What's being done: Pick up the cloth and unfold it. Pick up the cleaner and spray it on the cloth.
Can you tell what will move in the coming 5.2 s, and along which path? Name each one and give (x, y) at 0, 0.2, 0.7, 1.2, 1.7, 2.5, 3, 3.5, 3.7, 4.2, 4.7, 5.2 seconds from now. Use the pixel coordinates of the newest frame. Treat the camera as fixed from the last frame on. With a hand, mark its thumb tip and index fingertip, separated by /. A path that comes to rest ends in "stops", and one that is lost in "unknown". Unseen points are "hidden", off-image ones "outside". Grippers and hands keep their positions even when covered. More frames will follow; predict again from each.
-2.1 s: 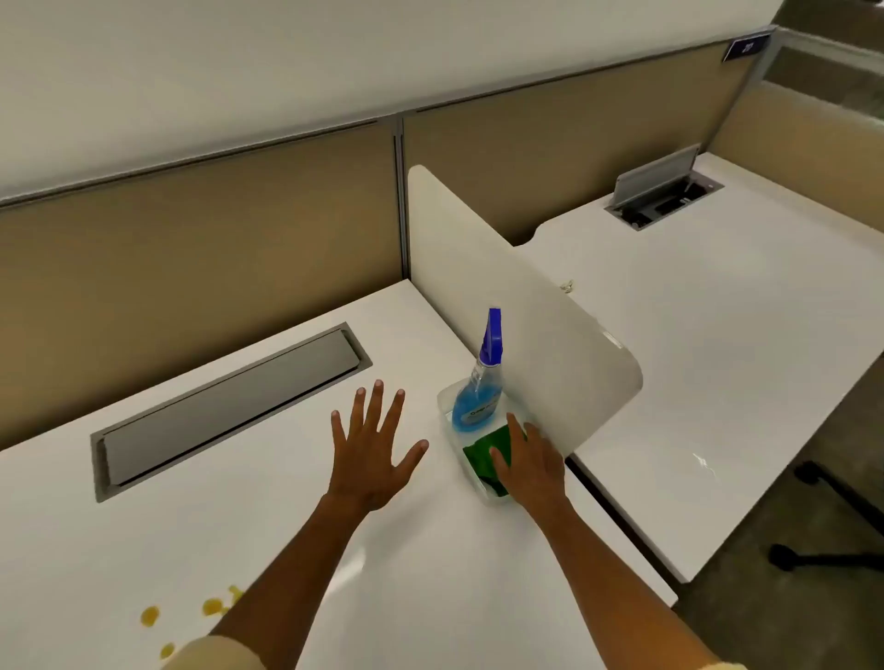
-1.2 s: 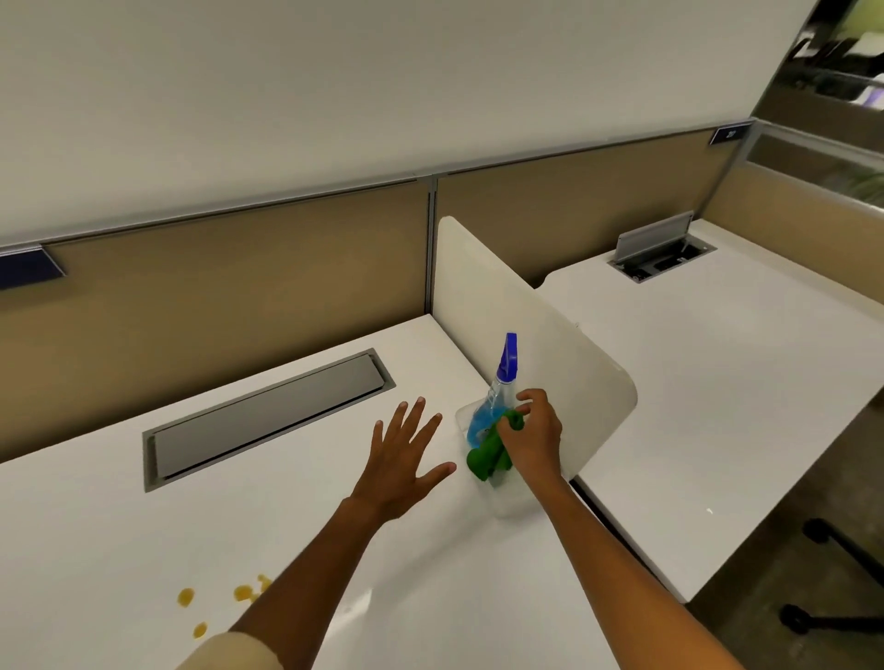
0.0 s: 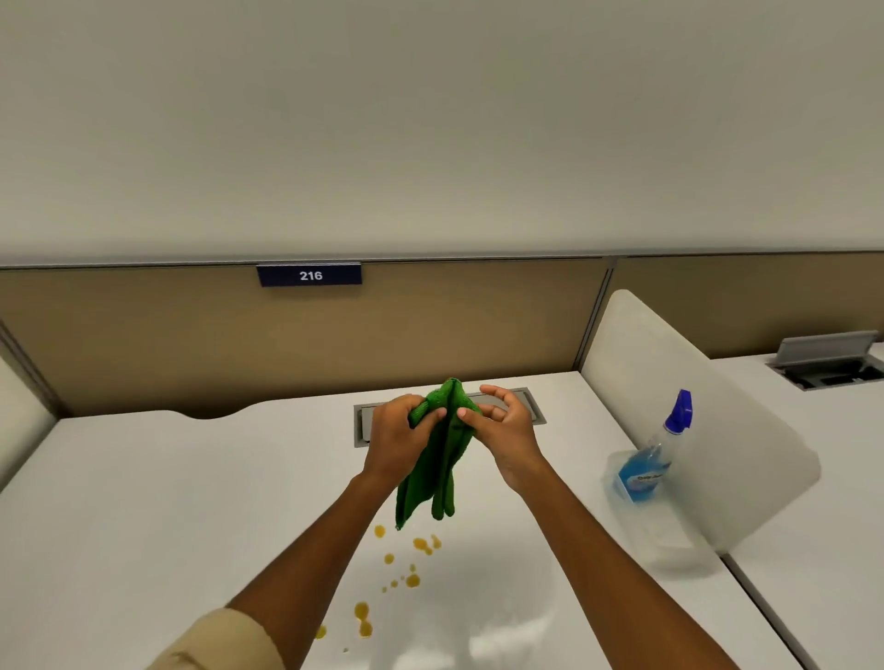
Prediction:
green cloth: (437, 450) (414, 429) (411, 396) (440, 426) (494, 432) (463, 437) (477, 450) (524, 443) (543, 437) (562, 414) (551, 400) (519, 388)
blue cleaner spray bottle: (655, 456) (655, 456) (655, 456) (655, 456) (655, 456) (655, 456) (655, 456) (655, 456) (655, 456) (655, 456) (658, 447) (671, 427)
left hand: (443, 409)/(432, 425) (393, 393)/(384, 414) (346, 365)/(357, 379) (412, 270)/(498, 299) (476, 286)/(573, 317) (424, 309)/(492, 361) (433, 333)/(466, 384) (487, 333)/(516, 381) (505, 329)/(534, 376) (530, 324)/(555, 365) (519, 316)/(544, 354) (477, 300)/(507, 338)
right hand: (459, 411)/(478, 390) (452, 396)/(469, 372) (443, 338)/(441, 304) (471, 336)/(456, 286) (501, 341)/(489, 286) (544, 362)/(566, 315) (584, 416)/(607, 375) (626, 426)/(654, 386) (644, 421)/(678, 385) (656, 418)/(695, 397) (662, 416)/(673, 414) (669, 391)/(686, 383)

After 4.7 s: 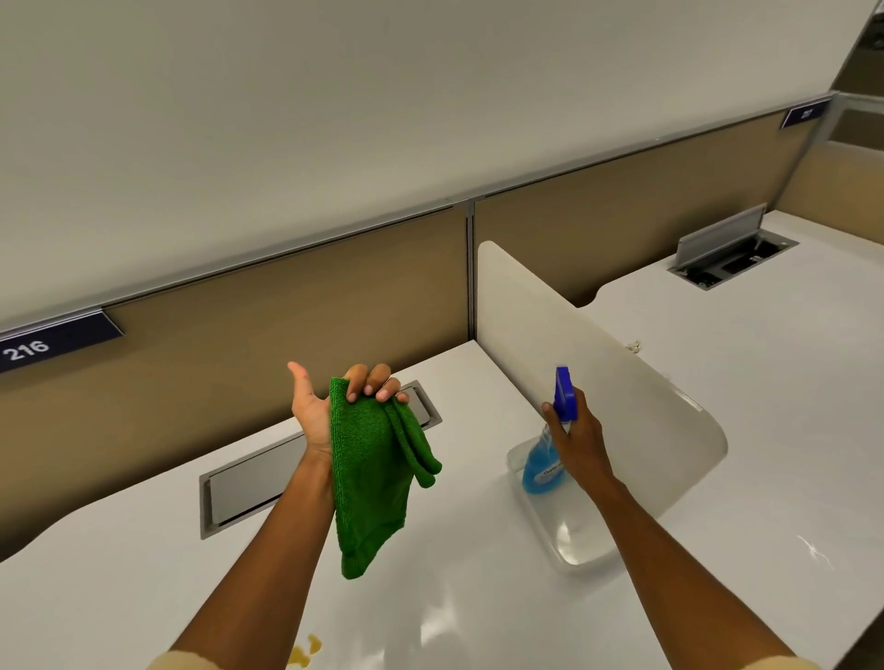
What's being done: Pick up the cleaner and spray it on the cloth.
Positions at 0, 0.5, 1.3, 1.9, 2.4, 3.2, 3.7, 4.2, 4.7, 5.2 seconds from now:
green cloth: (374, 467) (309, 479) (89, 618) outside outside (151, 601) (239, 572) (253, 573) (257, 580) (256, 604)
blue cleaner spray bottle: (551, 442) (553, 431) (321, 643) outside outside outside outside (499, 609) (500, 600) (506, 597)
left hand: (302, 355)/(353, 401) (203, 366)/(273, 408) outside/(10, 521) outside outside outside/(67, 529) (92, 439)/(173, 499) (115, 443)/(191, 502) (128, 451)/(198, 511) (128, 463)/(196, 530)
right hand: (546, 408)/(561, 397) (540, 387)/(561, 367) (266, 498)/(285, 493) outside outside/(187, 668) (281, 649)/(313, 634) (410, 594)/(414, 597) (477, 539)/(484, 543) (481, 546)/(492, 530) (473, 563)/(505, 505)

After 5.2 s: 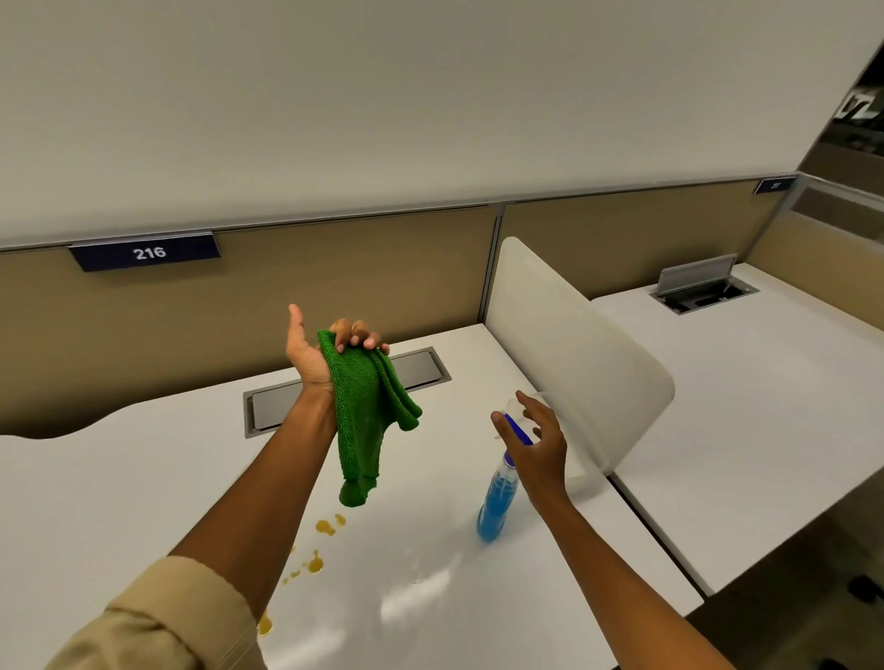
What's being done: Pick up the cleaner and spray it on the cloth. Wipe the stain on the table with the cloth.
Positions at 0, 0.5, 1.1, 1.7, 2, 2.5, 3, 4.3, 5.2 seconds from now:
green cloth: (365, 407) (316, 430) (224, 480) (304, 461) (357, 450) (388, 401) (375, 487) (360, 513) (257, 546)
left hand: (298, 304)/(340, 350) (251, 315)/(288, 369) (170, 348)/(183, 406) (265, 429)/(281, 395) (301, 435)/(305, 426) (342, 395)/(353, 390) (307, 495)/(325, 490) (132, 612)/(110, 582) (130, 623)/(109, 585)
right hand: (498, 419)/(519, 396) (367, 425)/(398, 376) (307, 437)/(304, 439) (352, 419)/(357, 411) (383, 423)/(386, 418) (426, 400)/(423, 393) (368, 534)/(374, 527) (320, 526)/(338, 492) (206, 573)/(225, 529)

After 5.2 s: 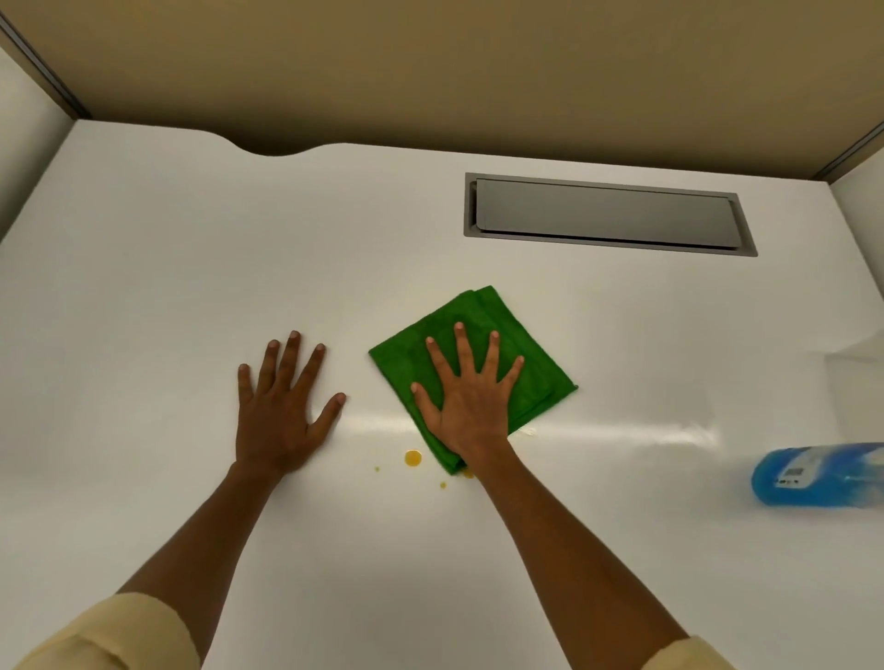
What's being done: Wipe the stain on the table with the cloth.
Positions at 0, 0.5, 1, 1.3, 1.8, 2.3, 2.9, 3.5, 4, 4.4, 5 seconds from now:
green cloth: (472, 376) (555, 413) (464, 406) (511, 439) (480, 385) (413, 451) (432, 462) (478, 485) (515, 448) (579, 451) (663, 431)
left hand: (336, 398)/(316, 348) (336, 397)/(316, 349) (333, 396)/(316, 348) (333, 395)/(316, 348) (326, 391)/(316, 348) (311, 389)/(313, 349) (325, 393)/(314, 351) stops
right hand: (416, 382)/(436, 339) (498, 412)/(523, 370) (407, 411)/(430, 366) (455, 444)/(477, 396) (421, 381)/(449, 341) (350, 459)/(374, 408) (370, 470)/(395, 419) (417, 494)/(442, 440) (456, 447)/(485, 403) (520, 440)/(553, 403) (607, 400)/(645, 382)

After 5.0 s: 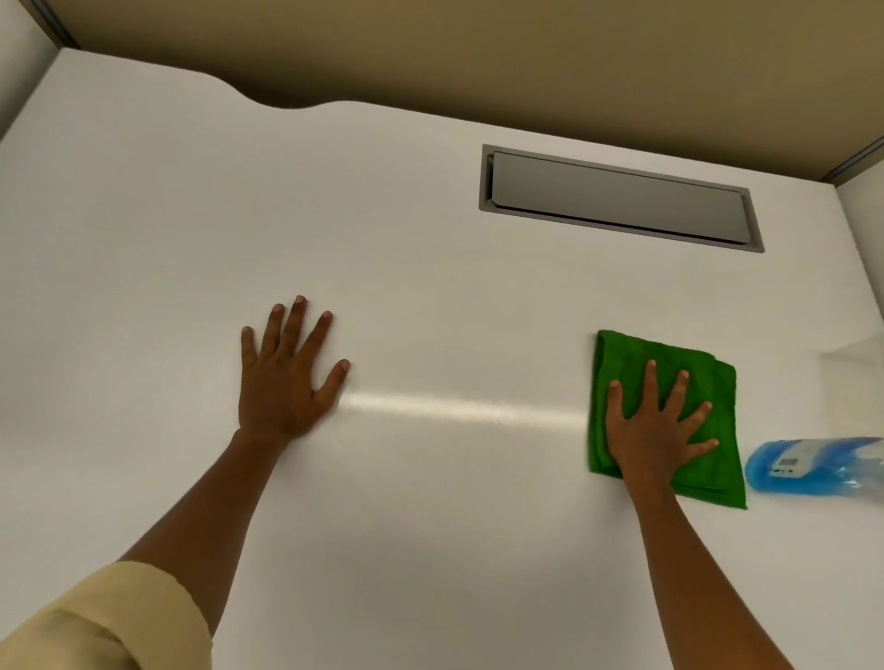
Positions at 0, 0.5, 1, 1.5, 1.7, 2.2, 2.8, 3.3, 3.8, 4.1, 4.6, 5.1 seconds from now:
green cloth: (667, 417) (589, 319) (441, 319) (416, 420) (423, 447) (431, 384) (438, 383) (450, 457) (566, 409) (536, 376) (447, 422) (542, 477)
right hand: (615, 385)/(651, 370) (538, 295)/(572, 276) (383, 318)/(409, 281) (352, 421)/(386, 374) (355, 445)/(393, 397) (370, 377)/(405, 338) (376, 376)/(411, 337) (389, 458)/(421, 408) (508, 392)/(544, 361) (478, 359)/(513, 329) (382, 421)/(414, 375) (480, 468)/(517, 426)

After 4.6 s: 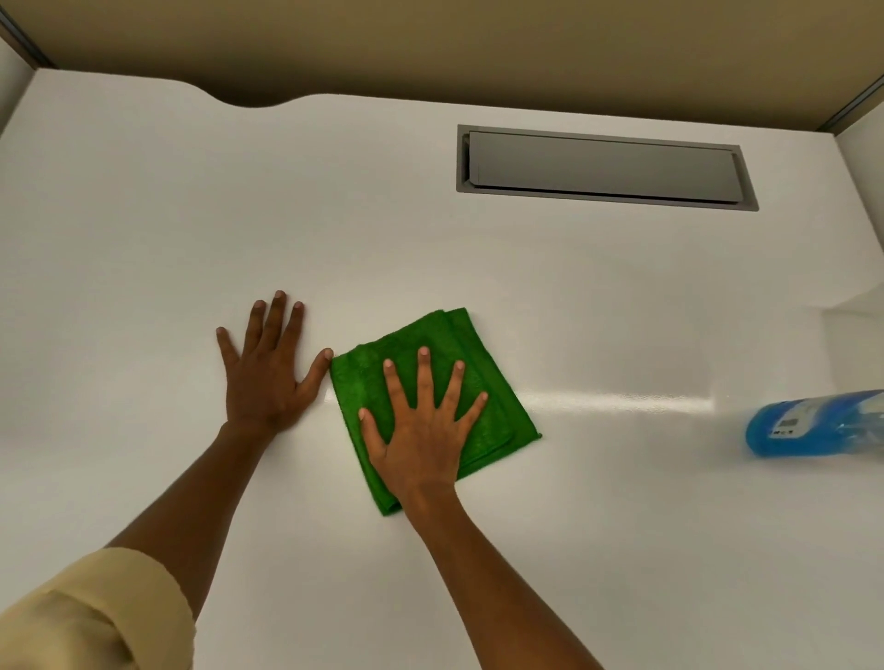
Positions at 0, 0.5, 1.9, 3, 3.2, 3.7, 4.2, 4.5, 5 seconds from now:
green cloth: (432, 406) (532, 455) (388, 306) (666, 342) (659, 365) (646, 443) (584, 415) (490, 386) (418, 404)
right hand: (366, 409)/(397, 362) (469, 449)/(505, 405) (329, 311)/(359, 271) (613, 318)/(651, 298) (604, 344)/(643, 320) (586, 422)/(625, 391) (520, 395)/(563, 362) (424, 377)/(463, 338) (348, 403)/(388, 355)

